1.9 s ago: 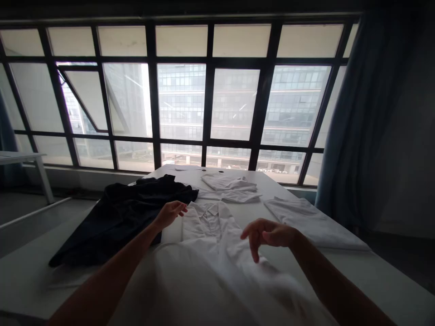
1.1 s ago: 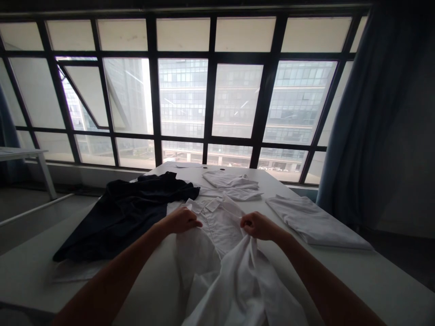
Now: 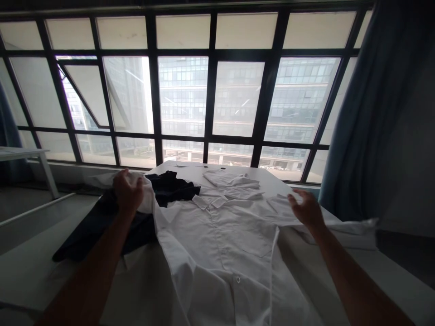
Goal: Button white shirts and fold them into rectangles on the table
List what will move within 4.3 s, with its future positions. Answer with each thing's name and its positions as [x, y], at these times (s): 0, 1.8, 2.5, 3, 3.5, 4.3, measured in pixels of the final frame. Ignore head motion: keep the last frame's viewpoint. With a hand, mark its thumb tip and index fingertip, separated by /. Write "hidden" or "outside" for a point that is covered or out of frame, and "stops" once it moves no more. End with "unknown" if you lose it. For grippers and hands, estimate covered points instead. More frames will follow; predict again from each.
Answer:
white button-up shirt: [224, 258] [221, 269] [223, 273] [223, 272] [222, 273] [220, 270]
left hand: [139, 177]/[130, 170] [204, 218]/[206, 219] [210, 241]/[212, 234] [201, 227]/[196, 227] [203, 231]/[196, 227] [208, 228]/[212, 222]
right hand: [291, 196]/[292, 192] [232, 211]/[233, 223] [239, 218]/[239, 217] [236, 217]/[242, 219] [244, 206]/[247, 221] [222, 247]/[213, 243]

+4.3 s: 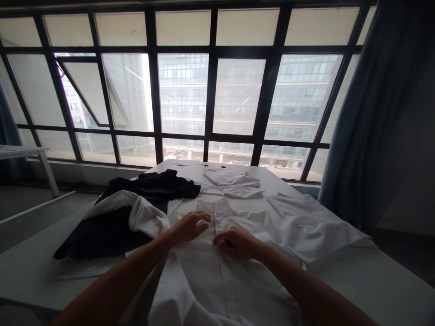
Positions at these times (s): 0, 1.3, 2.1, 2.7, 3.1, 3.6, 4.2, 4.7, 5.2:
left hand: [209, 226]/[213, 220] [219, 238]/[219, 241] [220, 239]/[218, 243] [202, 212]/[200, 220] [207, 214]/[206, 216] [220, 243]/[211, 246] [219, 247]/[217, 250] [224, 245]/[218, 252] [221, 231]/[219, 234]
right hand: [223, 245]/[213, 241] [224, 237]/[227, 239] [225, 239]/[227, 244] [233, 220]/[238, 230] [223, 240]/[229, 249] [225, 256]/[227, 259] [225, 248]/[229, 255] [224, 244]/[228, 250] [231, 243]/[234, 249]

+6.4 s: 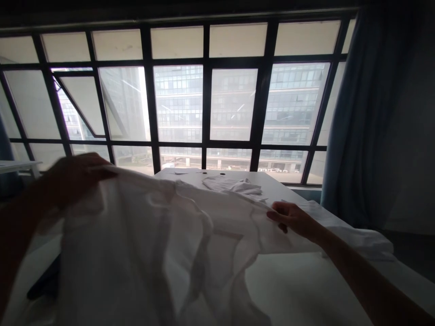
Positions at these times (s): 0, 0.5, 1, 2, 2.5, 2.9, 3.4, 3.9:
white button-up shirt: [167, 254] [112, 214] [126, 226] [112, 228] stops
white button-up shirt: [232, 186] [232, 186] [232, 186] [225, 179] [218, 174] [209, 232] [214, 233] [238, 287]
right hand: [264, 214]/[273, 221] [182, 194]/[182, 197] [210, 201]/[215, 193] unknown

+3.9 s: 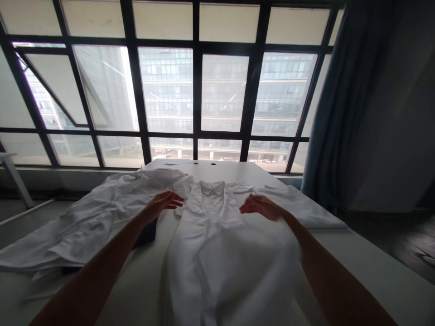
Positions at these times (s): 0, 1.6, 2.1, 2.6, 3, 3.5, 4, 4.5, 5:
white button-up shirt: [221, 254] [206, 250] [211, 252] [209, 250] [208, 253] [210, 253] [211, 253] [212, 253] [211, 243]
left hand: [176, 196]/[180, 202] [180, 241]/[198, 241] [193, 237]/[199, 234] [110, 171]/[99, 161] [200, 228]/[200, 225] [203, 225]/[203, 227] [204, 227]/[208, 229] [206, 226]/[207, 221] [207, 223]/[211, 222]

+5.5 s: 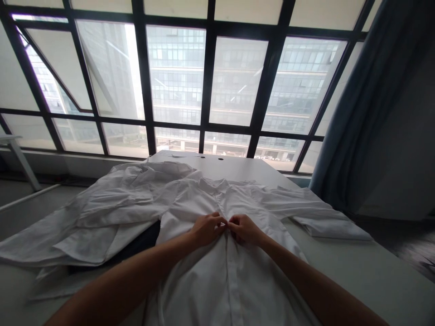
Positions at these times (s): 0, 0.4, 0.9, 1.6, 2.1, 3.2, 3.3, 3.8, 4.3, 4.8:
left hand: [225, 225]/[227, 224] [224, 226]/[224, 225] [221, 224]/[223, 224] [218, 218]/[219, 218] [221, 210]/[215, 209] [231, 235]/[230, 240] [231, 235]/[229, 240] [229, 237]/[226, 244] [217, 218]/[209, 225] [172, 208]/[164, 199]
right hand: [226, 223]/[228, 228] [228, 224]/[228, 227] [232, 225]/[232, 229] [226, 253]/[239, 262] [235, 225]/[240, 236] [236, 235]/[237, 237] [236, 234]/[237, 237] [235, 233]/[236, 234] [235, 248]/[237, 250] [276, 210]/[278, 201]

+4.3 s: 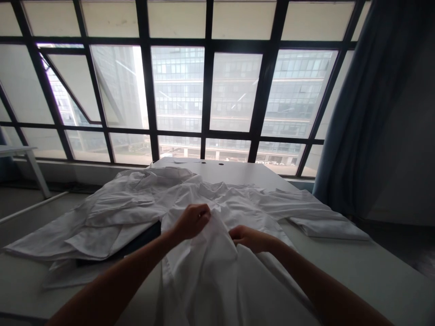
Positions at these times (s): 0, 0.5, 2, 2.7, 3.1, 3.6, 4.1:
white button-up shirt: [223, 252] [224, 249] [129, 200] [138, 199] [124, 201] stops
white button-up shirt: [325, 227] [325, 227] [325, 227] [325, 227] [325, 227] [325, 227] [280, 216]
left hand: [210, 215]/[203, 222] [171, 210]/[164, 202] unknown
right hand: [228, 244]/[230, 247] [272, 212]/[274, 203] [244, 205]/[243, 205] [222, 196]/[219, 184] [222, 189]/[217, 186] [279, 214]/[285, 211] [252, 213]/[250, 216]

